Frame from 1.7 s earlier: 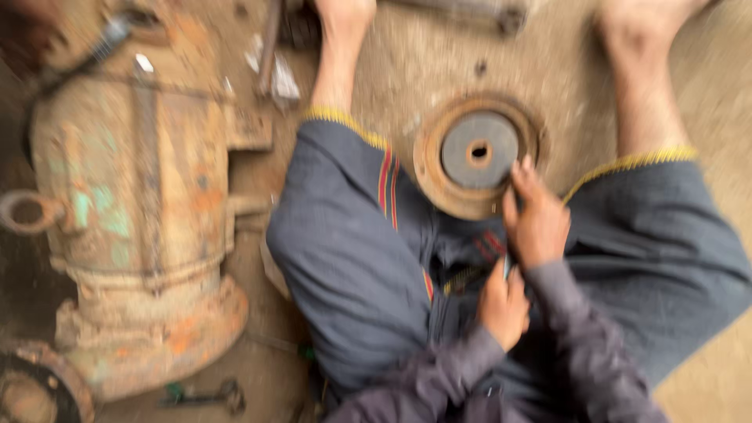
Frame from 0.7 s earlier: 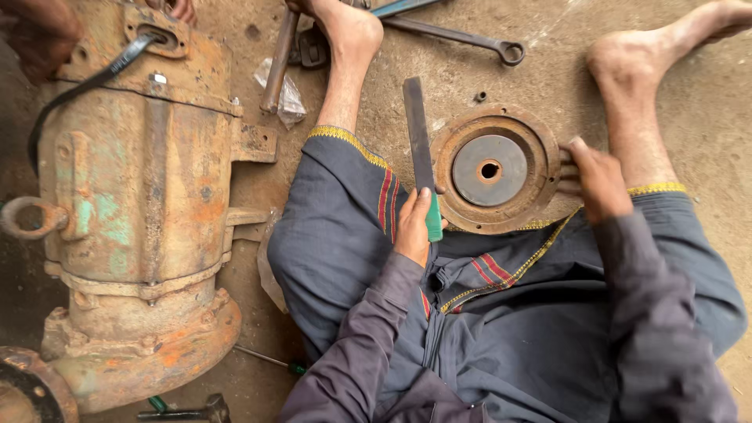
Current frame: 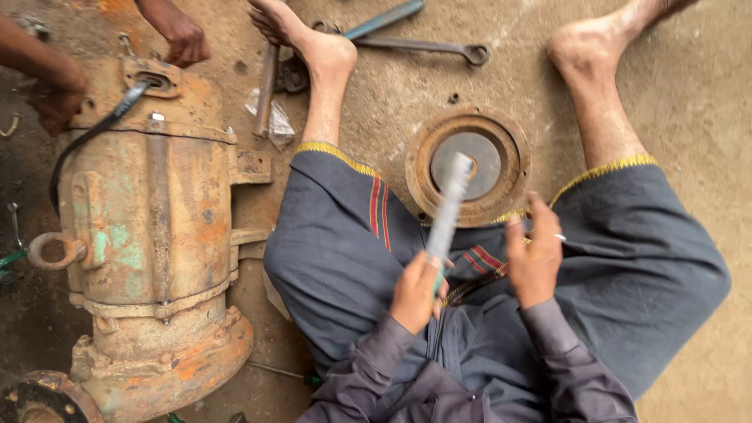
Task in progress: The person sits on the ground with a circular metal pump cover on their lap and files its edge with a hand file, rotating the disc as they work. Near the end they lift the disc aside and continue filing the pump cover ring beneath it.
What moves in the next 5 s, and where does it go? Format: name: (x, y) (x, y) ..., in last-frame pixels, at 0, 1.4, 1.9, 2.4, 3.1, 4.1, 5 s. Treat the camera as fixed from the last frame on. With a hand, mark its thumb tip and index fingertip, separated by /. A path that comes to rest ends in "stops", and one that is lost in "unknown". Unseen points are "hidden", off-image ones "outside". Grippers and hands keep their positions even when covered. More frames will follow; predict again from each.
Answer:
flat hand file with green handle: (447, 221) (472, 241) (462, 252) (474, 239) (479, 249) (485, 242) (490, 247)
left hand: (434, 256)/(449, 263) (457, 271)/(458, 282) (453, 275)/(463, 289) (462, 272)/(469, 287) (472, 281)/(484, 293) (479, 284)/(486, 276) (497, 286)/(495, 276)
right hand: (512, 216)/(529, 192) (456, 229)/(487, 198) (446, 237)/(481, 204) (460, 224)/(490, 198) (474, 223)/(489, 193) (457, 223)/(490, 184) (474, 245)/(491, 206)

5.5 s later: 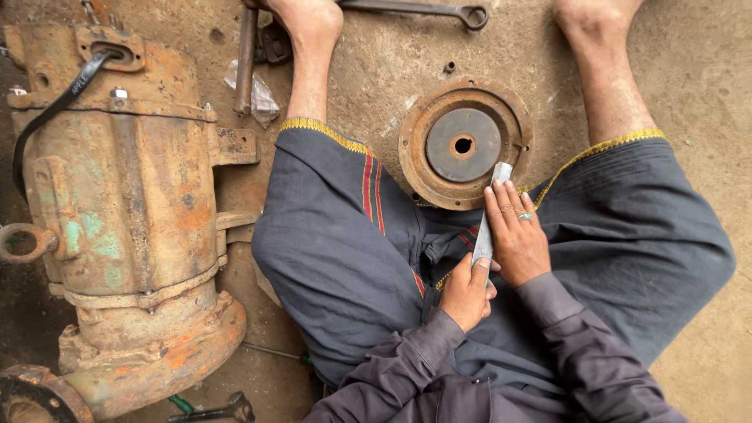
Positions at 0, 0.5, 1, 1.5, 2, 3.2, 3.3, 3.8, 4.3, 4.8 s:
flat hand file with green handle: (488, 228) (488, 231) (501, 209) (500, 229) (504, 208) (504, 205) (505, 211) (509, 198) (510, 215) (507, 216)
left hand: (484, 259)/(495, 270) (485, 261)/(498, 271) (500, 247)/(509, 257) (507, 246)/(519, 253) (507, 241)/(520, 249) (504, 241)/(516, 251) (506, 241)/(517, 250) (516, 237)/(530, 247) (517, 234)/(529, 236) (515, 233)/(528, 233)
right hand: (480, 222)/(485, 181) (460, 215)/(487, 175) (489, 194)/(490, 159) (490, 189)/(489, 152) (490, 189)/(487, 151) (486, 181)/(483, 148) (491, 181)/(479, 148) (493, 174)/(484, 143) (493, 181)/(486, 150) (491, 176)/(485, 143)

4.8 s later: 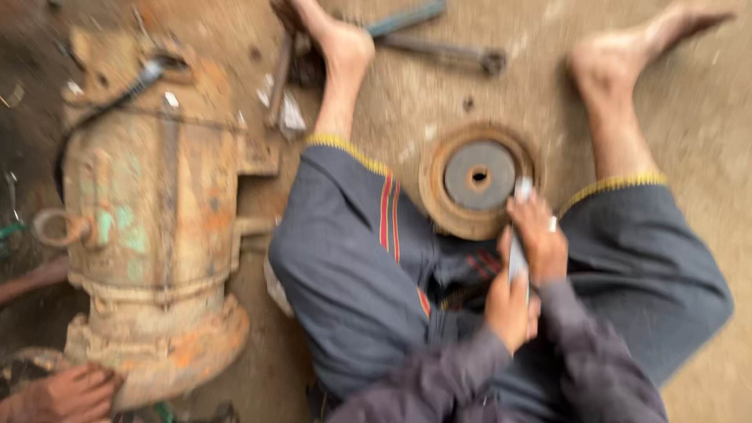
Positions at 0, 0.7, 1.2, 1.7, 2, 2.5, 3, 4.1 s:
flat hand file with green handle: (518, 244) (520, 242) (512, 240) (485, 273) (503, 252) (511, 262) (519, 240) (526, 228)
left hand: (523, 262)/(536, 262) (524, 260)/(536, 267) (513, 267)/(523, 286) (485, 292)/(494, 303) (496, 279)/(505, 287) (511, 291)/(522, 303) (515, 273)/(525, 286) (530, 246)/(542, 262)
right hand: (507, 205)/(504, 175) (508, 205)/(505, 174) (505, 218)/(503, 184) (479, 242)/(491, 211) (500, 225)/(504, 191) (500, 240)/(504, 209) (514, 217)/(514, 182) (508, 204)/(510, 168)

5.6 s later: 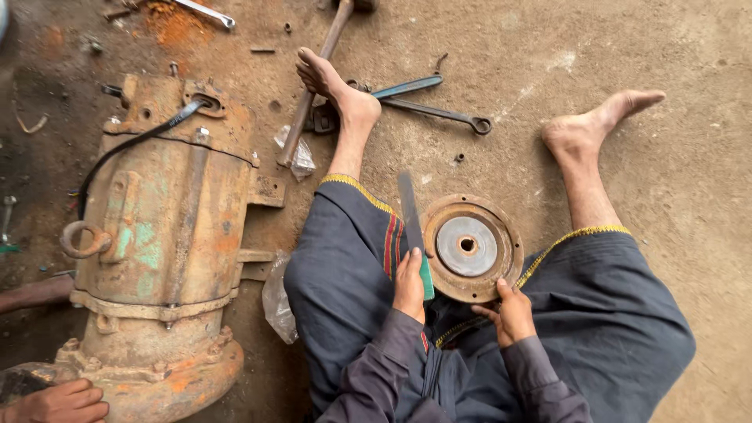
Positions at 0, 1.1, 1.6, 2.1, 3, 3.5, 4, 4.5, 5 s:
flat hand file with green handle: (415, 235) (414, 194) (443, 146) (441, 162) (433, 170) (383, 195) (419, 267) (412, 263) (416, 268)
rusty round pump cover: (470, 248) (473, 211) (469, 206) (478, 220) (476, 236) (462, 226) stops
grey metal disc with centre hole: (466, 246) (496, 158) (496, 158) (496, 158) (496, 158) (496, 158) (491, 160) (490, 159) (477, 172)
left hand: (414, 245)/(426, 240) (416, 201)/(432, 208) (442, 171)/(454, 179) (444, 193)/(446, 202) (430, 196)/(437, 198) (391, 210)/(401, 212) (416, 288)/(431, 296) stops
right hand: (500, 268)/(487, 266) (530, 199)/(560, 181) (508, 194)/(508, 170) (492, 250)/(528, 239) (526, 211)/(505, 208) (504, 173)/(531, 156) (473, 174)/(510, 118) (453, 175)/(502, 115) (465, 150)/(479, 143)

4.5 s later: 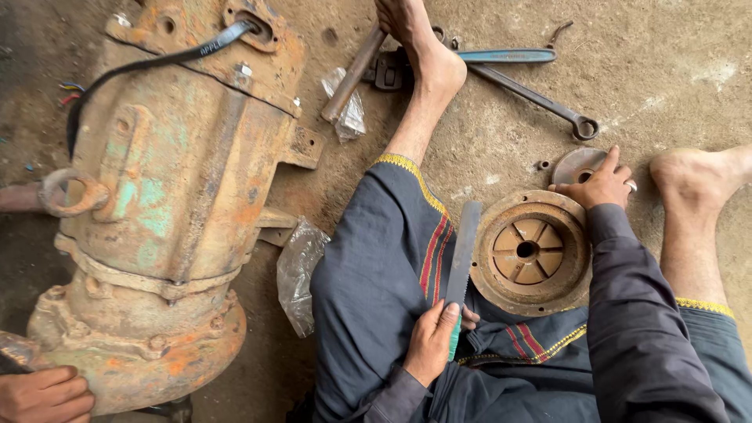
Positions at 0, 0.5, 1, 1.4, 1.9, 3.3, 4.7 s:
flat hand file with green handle: (461, 278) (464, 284) (461, 282) (464, 280) (467, 292) (431, 254) (458, 276)
grey metal disc with centre hole: (584, 174) (561, 184) (561, 89) (536, 104) stops
left hand: (454, 303)/(469, 315) (457, 306)/(471, 319) (455, 304)/(470, 320) (455, 302)/(470, 315) (477, 294)/(487, 293) (425, 296)/(443, 302) (447, 311)/(459, 318)
right hand: (535, 183)/(624, 126) (564, 159)/(579, 153) (556, 73)/(565, 75) (521, 130)/(530, 103) unknown

